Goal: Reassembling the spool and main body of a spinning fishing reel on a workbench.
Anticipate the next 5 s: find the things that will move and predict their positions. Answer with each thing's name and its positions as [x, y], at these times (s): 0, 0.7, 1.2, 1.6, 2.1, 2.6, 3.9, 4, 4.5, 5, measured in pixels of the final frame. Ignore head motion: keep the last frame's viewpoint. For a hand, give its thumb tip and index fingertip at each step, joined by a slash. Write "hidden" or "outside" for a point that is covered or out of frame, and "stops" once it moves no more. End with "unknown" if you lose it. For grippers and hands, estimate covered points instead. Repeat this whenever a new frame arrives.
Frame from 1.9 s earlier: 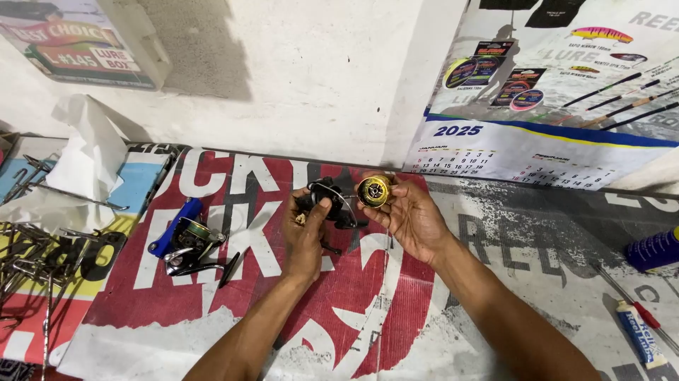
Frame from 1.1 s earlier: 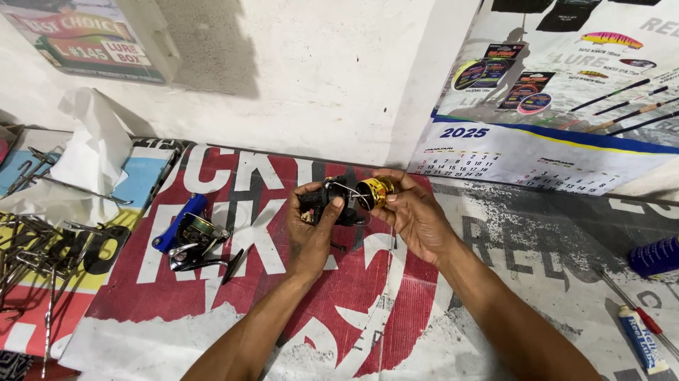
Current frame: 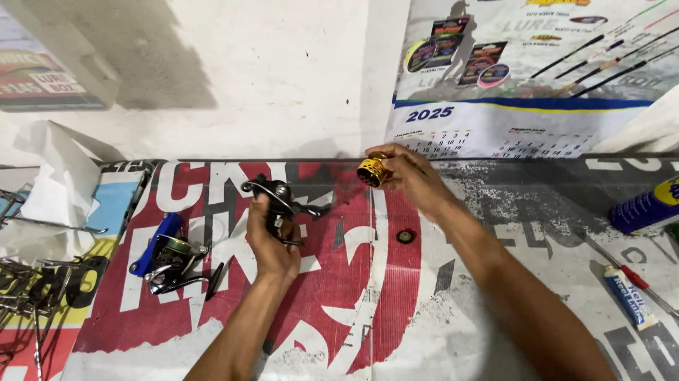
black spinning reel body: [277, 201] [268, 202] [298, 213] [315, 239] [341, 247] [359, 297] [292, 214] [292, 214] [289, 214] [282, 210]
gold reel spool: [372, 170] [345, 234] stops
small round black drag knob: [405, 236] [405, 236] [405, 236] [405, 236] [405, 236] [405, 236] [405, 236] [405, 236] [419, 231] [412, 244]
left hand: [261, 196]/[271, 197] [252, 199]/[268, 197] [281, 205]/[283, 205] [294, 241]/[303, 217] [328, 244]/[330, 220] [354, 288]/[370, 251] [270, 208]/[298, 210] [272, 209]/[299, 210] [268, 208]/[297, 209] [258, 204]/[289, 206]
right hand: [387, 161]/[372, 153] [360, 206]/[355, 198] [340, 214]/[338, 202] [311, 232]/[258, 230] [319, 223]/[313, 210] [265, 279]/[251, 257] [452, 221]/[438, 219] [426, 240]/[417, 225] [422, 240]/[417, 224] [422, 236]/[418, 219]

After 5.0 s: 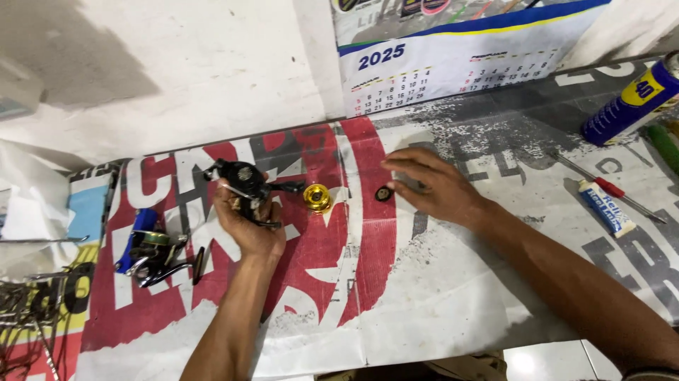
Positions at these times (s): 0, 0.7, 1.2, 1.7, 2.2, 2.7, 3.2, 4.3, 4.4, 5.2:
black spinning reel body: [245, 184] [276, 191] [287, 194] [272, 192] [272, 195] [215, 185] [221, 185] [237, 189] stops
left hand: [218, 182]/[252, 179] [261, 186]/[263, 175] [272, 194]/[273, 182] [257, 194]/[266, 188] [252, 185]/[275, 189] [188, 188]/[227, 175] [201, 198]/[244, 176] [213, 196]/[256, 180] stops
right hand: [391, 185]/[384, 168] [399, 172]/[395, 148] [309, 200]/[299, 188] [280, 193]/[271, 183] [284, 199]/[275, 188] [322, 185]/[300, 168] [357, 181]/[319, 140] [388, 207]/[374, 196] [389, 206]/[377, 202] [395, 172]/[384, 164]

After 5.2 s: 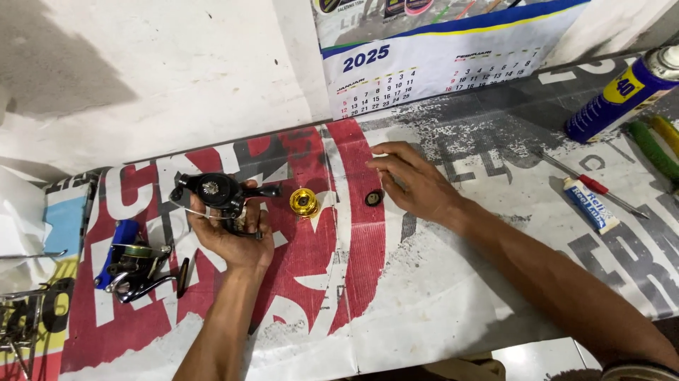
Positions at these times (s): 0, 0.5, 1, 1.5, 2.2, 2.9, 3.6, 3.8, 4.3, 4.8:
black spinning reel body: [220, 195] [216, 194] [215, 197] [210, 192] [215, 197] [196, 196] [277, 291] [317, 349] [318, 355] [309, 348]
gold reel spool: [303, 201] [303, 201] [309, 207] [319, 203] [312, 198] stops
left hand: [192, 203]/[235, 186] [187, 203]/[230, 184] [194, 206]/[236, 193] [218, 206]/[233, 185] [181, 209]/[226, 186] [166, 205]/[207, 187] [243, 285]/[272, 257] [284, 351]/[323, 323] [287, 356]/[317, 324] [281, 352]/[307, 315]
right hand: [384, 173]/[372, 166] [376, 197]/[368, 190] [309, 213]/[298, 199] [323, 215]/[305, 185] [404, 171]/[396, 151] [396, 182]/[389, 166] [396, 186]/[389, 164] [396, 178]/[391, 160] [405, 157]/[403, 143] [400, 170]/[395, 154]

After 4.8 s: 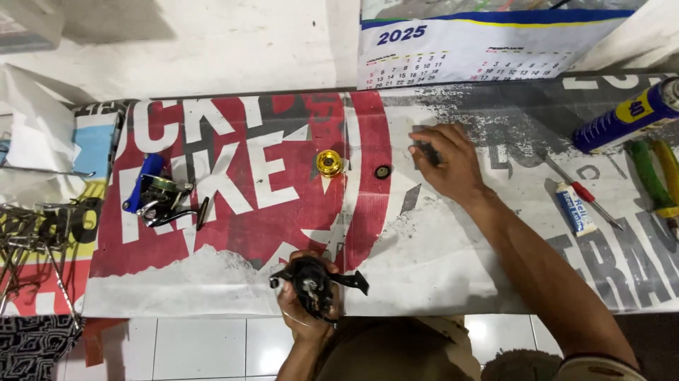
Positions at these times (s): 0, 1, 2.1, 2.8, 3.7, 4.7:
black spinning reel body: [311, 285] [266, 155] [286, 164] [292, 163] [285, 161] [280, 161]
gold reel spool: [329, 163] [327, 167] [349, 135] [334, 143] [330, 146] [314, 149]
left hand: [289, 283]/[312, 259] [240, 148]/[285, 145] [265, 154]/[278, 150] [274, 160]/[282, 157] [274, 158]/[264, 148] [278, 157]/[266, 147]
right hand: [412, 149]/[411, 134] [327, 179]/[321, 160] [364, 118]/[340, 116] [349, 136]/[347, 134] [346, 147]/[344, 139] [322, 167]/[327, 150]

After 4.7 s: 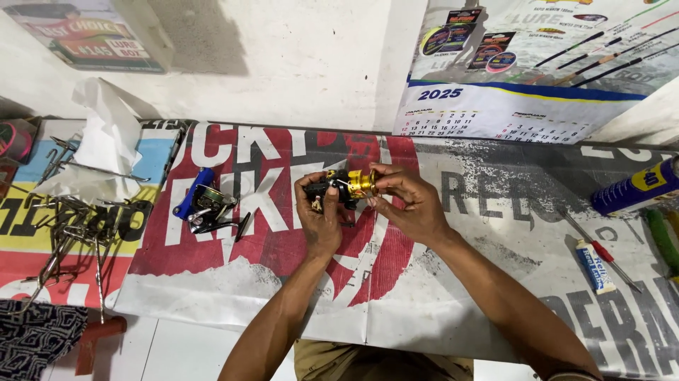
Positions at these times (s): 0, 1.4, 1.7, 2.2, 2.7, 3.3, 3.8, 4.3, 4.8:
black spinning reel body: [330, 189] [335, 189] [338, 192] [338, 192] [341, 198] [345, 199] stops
gold reel spool: [361, 183] [357, 187] [361, 192] [361, 195] [357, 190] [363, 192] [364, 196] [368, 196] [366, 189]
left hand: [330, 186]/[318, 176] [328, 187]/[328, 180] [334, 191]/[330, 182] [334, 191]/[333, 181] [332, 185]/[338, 184] [342, 188]/[345, 177] [341, 189]/[344, 180] [346, 190]/[346, 179] [346, 184]/[348, 179]
right hand: [370, 199]/[376, 184] [384, 206]/[372, 178] [387, 202]/[379, 179] [385, 192]/[386, 202] [381, 213]/[374, 169] [380, 213]/[375, 178] [380, 213]/[373, 188] [380, 213]/[375, 190] [381, 212]/[381, 175]

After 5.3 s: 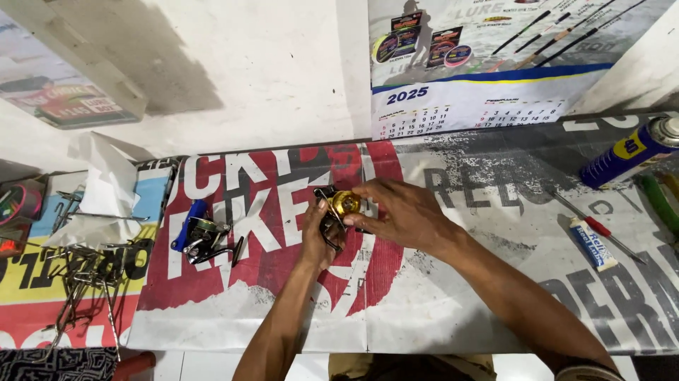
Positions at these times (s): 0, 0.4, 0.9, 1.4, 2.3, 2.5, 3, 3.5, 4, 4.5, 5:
gold reel spool: [346, 204] [352, 204] [349, 205] [337, 209] [349, 210] [346, 208] [345, 206] [329, 206] [346, 200] [349, 202] [337, 209]
left hand: [325, 202]/[333, 200] [336, 194]/[338, 193] [332, 194]/[333, 194] [314, 197]/[339, 203] [331, 209]/[324, 191] [328, 207]/[323, 191] [334, 208]/[327, 195] [310, 202]/[325, 205] [314, 200]/[320, 197] [326, 191]/[338, 204] [316, 193]/[351, 207]
right hand: [351, 223]/[353, 192] [353, 220]/[356, 193] [354, 217]/[356, 193] [348, 224]/[339, 193] [354, 225]/[358, 206] [353, 223]/[345, 199] [348, 223]/[353, 195] [369, 206]/[358, 185] [364, 212]/[359, 189] [358, 219]/[355, 192] [343, 229]/[341, 198]

